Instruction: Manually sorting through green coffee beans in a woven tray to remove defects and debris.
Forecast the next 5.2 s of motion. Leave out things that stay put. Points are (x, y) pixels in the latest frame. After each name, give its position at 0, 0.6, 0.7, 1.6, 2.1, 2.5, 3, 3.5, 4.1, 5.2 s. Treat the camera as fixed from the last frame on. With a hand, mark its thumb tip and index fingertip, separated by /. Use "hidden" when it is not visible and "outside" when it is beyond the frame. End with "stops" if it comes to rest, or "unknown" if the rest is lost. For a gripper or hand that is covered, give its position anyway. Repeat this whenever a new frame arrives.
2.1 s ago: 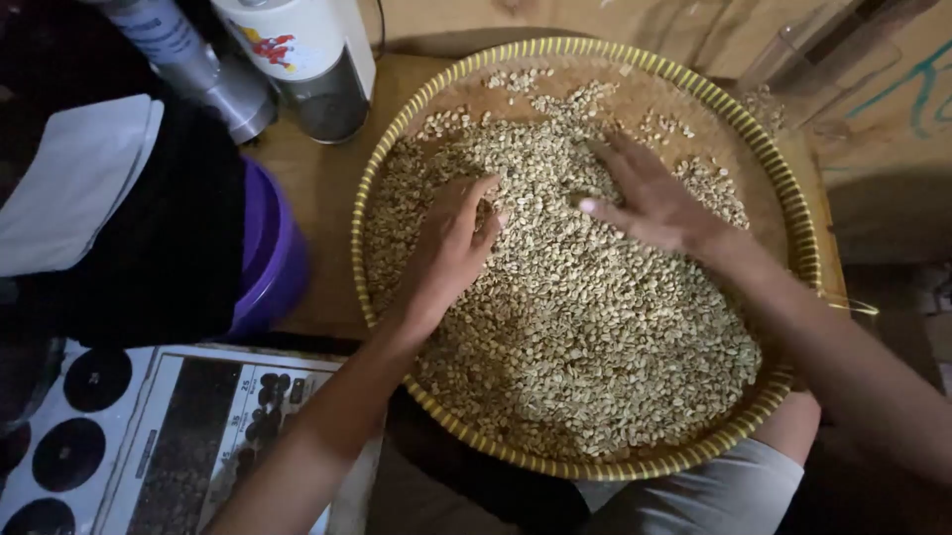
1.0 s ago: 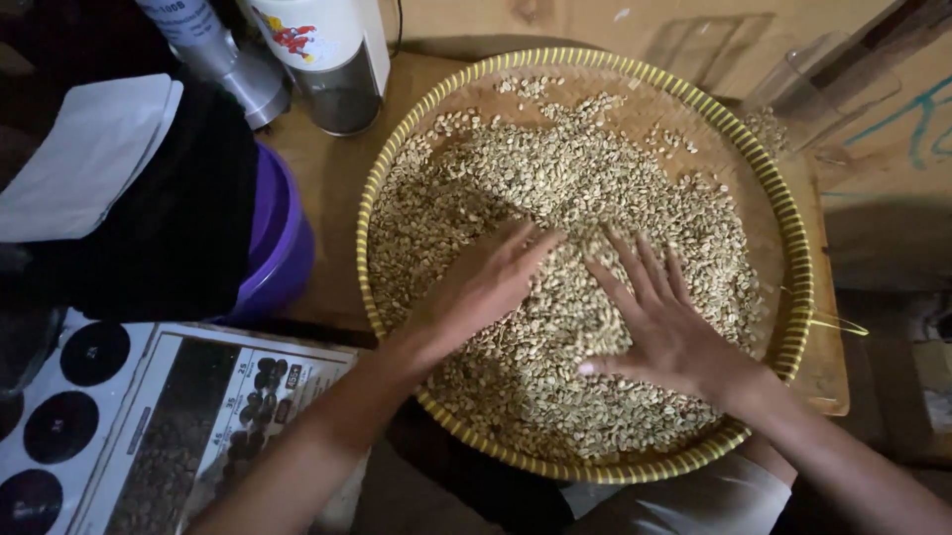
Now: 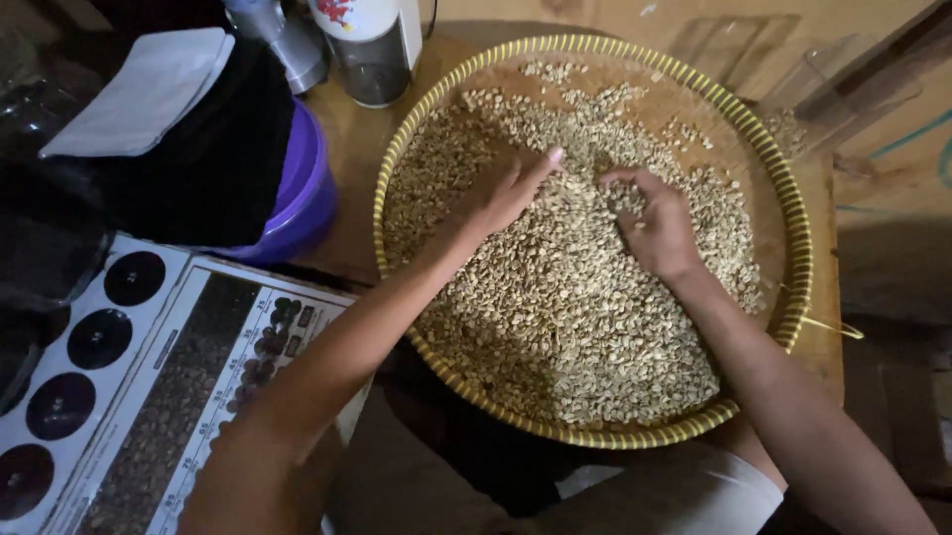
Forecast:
pile of green coffee beans: (573, 260) (559, 264) (555, 265) (559, 266) (547, 267) (554, 265) (551, 272) (557, 276) stops
left hand: (558, 154)/(564, 169) (530, 292)/(512, 183) (489, 324)/(487, 194) (544, 216)/(551, 171) (478, 195)/(525, 156) (459, 169)/(435, 125) (556, 210)/(558, 175) (509, 123)/(510, 112) (600, 171)/(577, 195) (502, 394)/(496, 247)
right hand: (625, 219)/(598, 178) (608, 246)/(595, 214) (610, 280)/(609, 213) (591, 257)/(589, 163) (595, 218)/(576, 201) (622, 222)/(590, 207) (612, 192)/(597, 178) (645, 188)/(642, 165) (655, 163)/(657, 149) (622, 406)/(648, 263)

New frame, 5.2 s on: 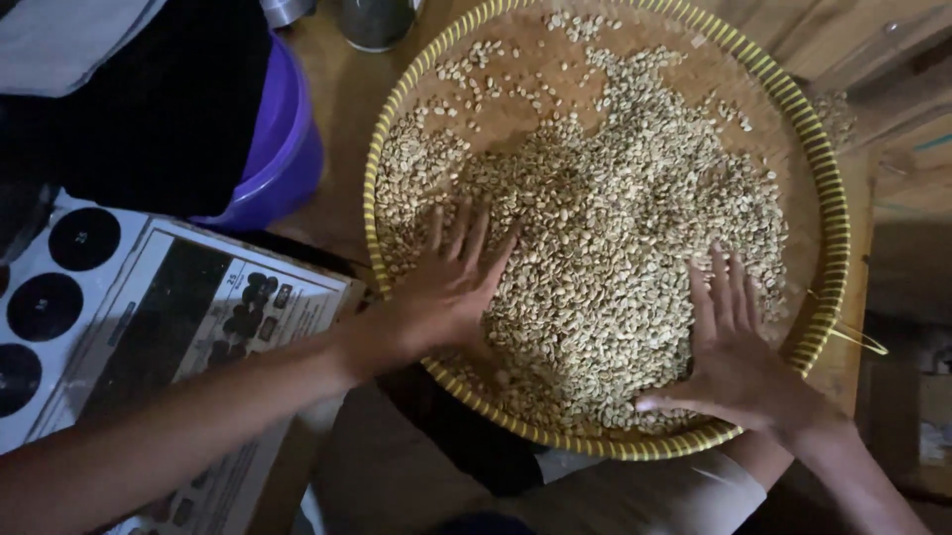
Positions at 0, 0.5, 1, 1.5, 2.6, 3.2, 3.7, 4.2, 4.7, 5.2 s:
pile of green coffee beans: (592, 253) (593, 245) (592, 249) (589, 246) (596, 235) (601, 225) (599, 239) stops
left hand: (508, 380)/(520, 215) (516, 220)/(542, 171) (550, 199)/(603, 177) (586, 194)/(599, 131) (598, 121)/(577, 114) (599, 128)/(586, 111) (588, 136)/(601, 115) (570, 133)/(590, 107) (576, 122)/(579, 108) (605, 136)/(584, 142)
right hand: (637, 406)/(693, 252) (682, 273)/(676, 161) (619, 215)/(634, 137) (622, 194)/(593, 145) (627, 170)/(621, 133) (640, 134)/(651, 161) (601, 191)/(598, 164) (578, 259)/(578, 199) (576, 200)/(579, 180) (649, 133)/(643, 151)

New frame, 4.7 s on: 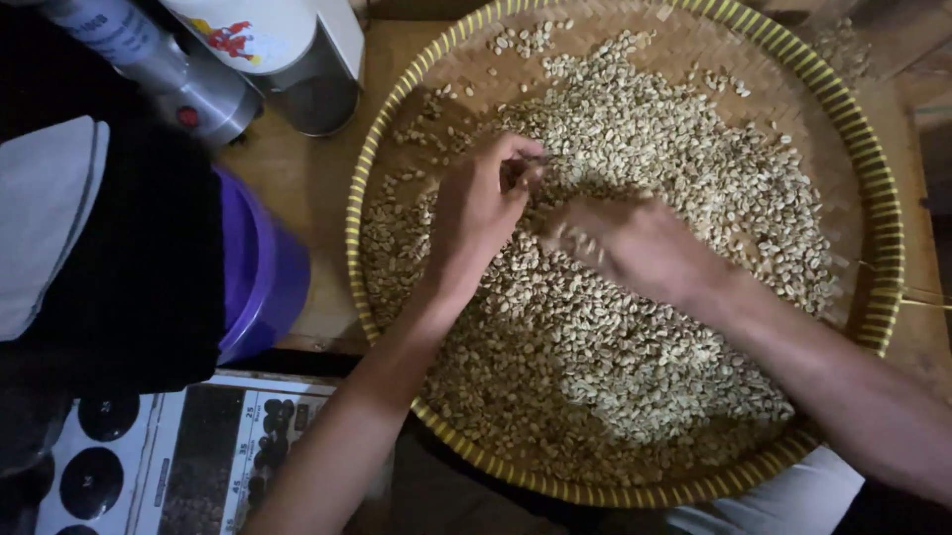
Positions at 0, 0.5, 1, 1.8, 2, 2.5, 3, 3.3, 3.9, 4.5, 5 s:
left hand: (538, 170)/(537, 154) (568, 183)/(551, 190) (562, 174)/(557, 162) (544, 158)/(536, 145) (547, 160)/(536, 147) (568, 183)/(559, 171) (567, 203)/(565, 193) (569, 222)/(564, 212) (565, 223)/(564, 212) (576, 195)/(574, 180) (552, 197)/(549, 183)
right hand: (560, 251)/(557, 229) (617, 164)/(617, 183) (626, 157)/(635, 173) (557, 267)/(547, 226) (548, 260)/(545, 232) (613, 187)/(613, 171) (630, 177)/(605, 165) (633, 182)/(608, 180) (624, 195)/(597, 185) (604, 185)/(583, 180) (611, 192)/(587, 191)

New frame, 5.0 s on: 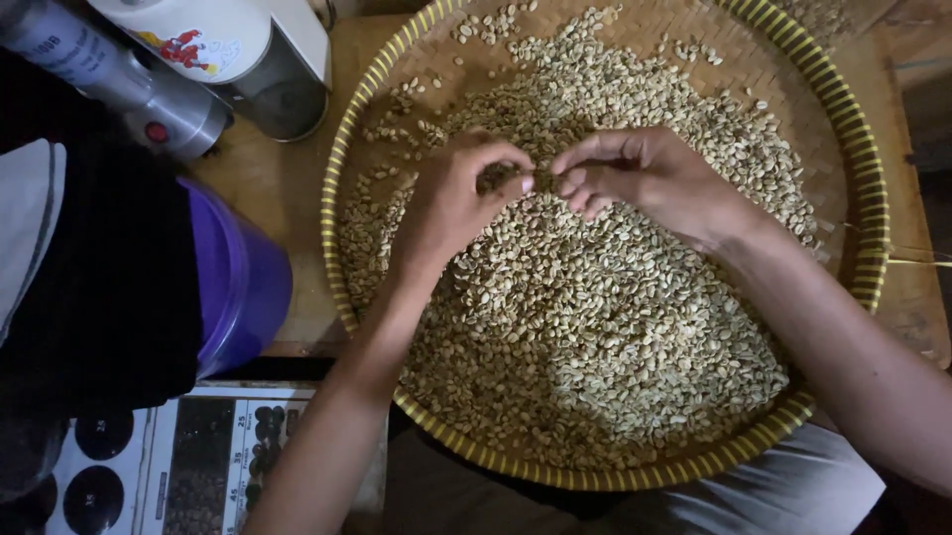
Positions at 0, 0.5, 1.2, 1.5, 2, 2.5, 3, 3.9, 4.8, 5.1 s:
left hand: (526, 183)/(522, 168) (531, 197)/(525, 176) (534, 187)/(529, 170) (546, 204)/(533, 176) (528, 180)/(525, 165) (548, 219)/(544, 199) (541, 205)/(546, 193) (525, 176)/(530, 160) (518, 175)/(519, 170) (525, 173)/(517, 171)
right hand: (583, 175)/(559, 175) (574, 244)/(555, 226) (573, 253)/(549, 237) (588, 198)/(567, 218) (587, 245)/(579, 228) (605, 265)/(581, 250) (639, 262)/(606, 246) (596, 233)/(579, 225) (562, 271)/(543, 255) (582, 206)/(562, 199)

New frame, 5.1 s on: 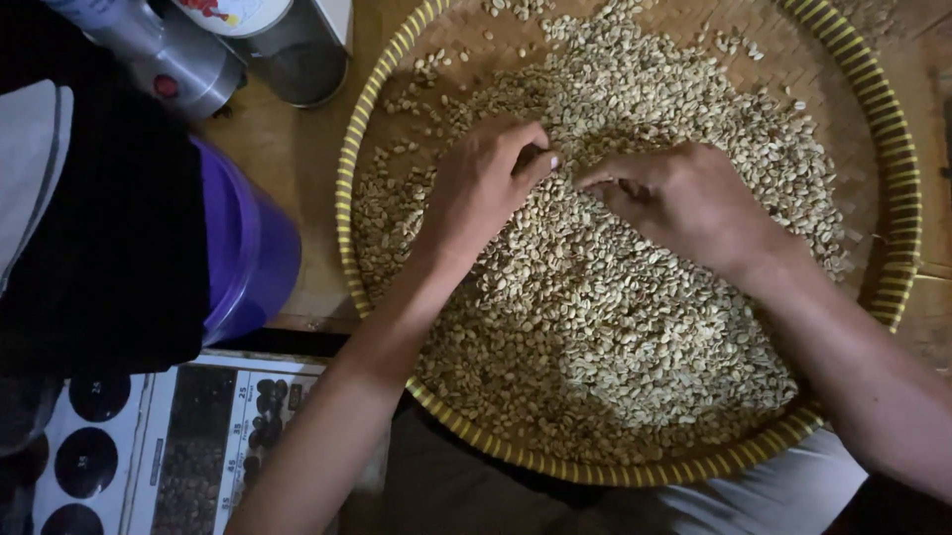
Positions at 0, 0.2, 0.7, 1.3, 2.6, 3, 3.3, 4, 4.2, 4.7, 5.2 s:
left hand: (544, 151)/(536, 149) (537, 153)/(539, 146) (536, 167)/(542, 160) (532, 198)/(539, 176) (537, 203)/(536, 201) (550, 226)/(545, 213) (550, 237)/(559, 233) (552, 240)/(559, 233) (557, 235)/(558, 230) (557, 204)/(552, 196) (535, 190)/(539, 184)
right hand: (603, 189)/(583, 180) (591, 215)/(577, 206) (595, 203)/(586, 195) (595, 242)/(576, 217) (645, 143)/(666, 170) (629, 157)/(589, 162) (615, 195)/(592, 202) (604, 202)/(590, 207) (606, 201)/(586, 206) (586, 206)/(590, 221) (630, 160)/(603, 182)

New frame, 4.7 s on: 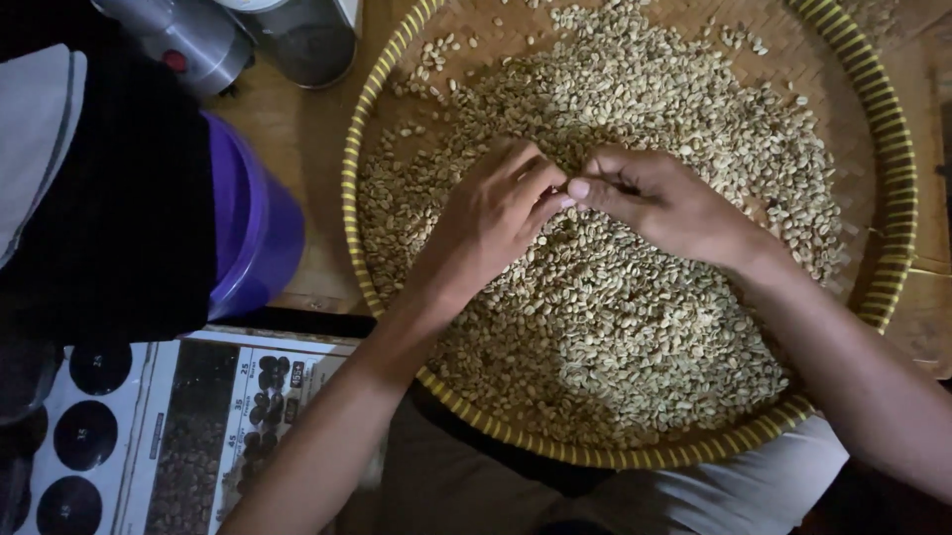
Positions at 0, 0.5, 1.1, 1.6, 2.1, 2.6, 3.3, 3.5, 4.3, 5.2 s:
left hand: (557, 193)/(553, 185) (535, 178)/(539, 172) (551, 221)/(545, 190) (551, 214)/(541, 188) (525, 186)/(530, 173) (538, 203)/(536, 191) (540, 216)/(533, 209) (538, 222)/(534, 211) (555, 192)/(554, 178) (543, 213)/(539, 210)
right hand: (586, 196)/(589, 212) (633, 151)/(604, 173) (610, 155)/(615, 195) (588, 226)/(580, 215) (565, 294)/(554, 232) (595, 201)/(588, 174) (608, 186)/(596, 168) (605, 200)/(589, 182) (583, 197)/(578, 201) (604, 163)/(603, 210)

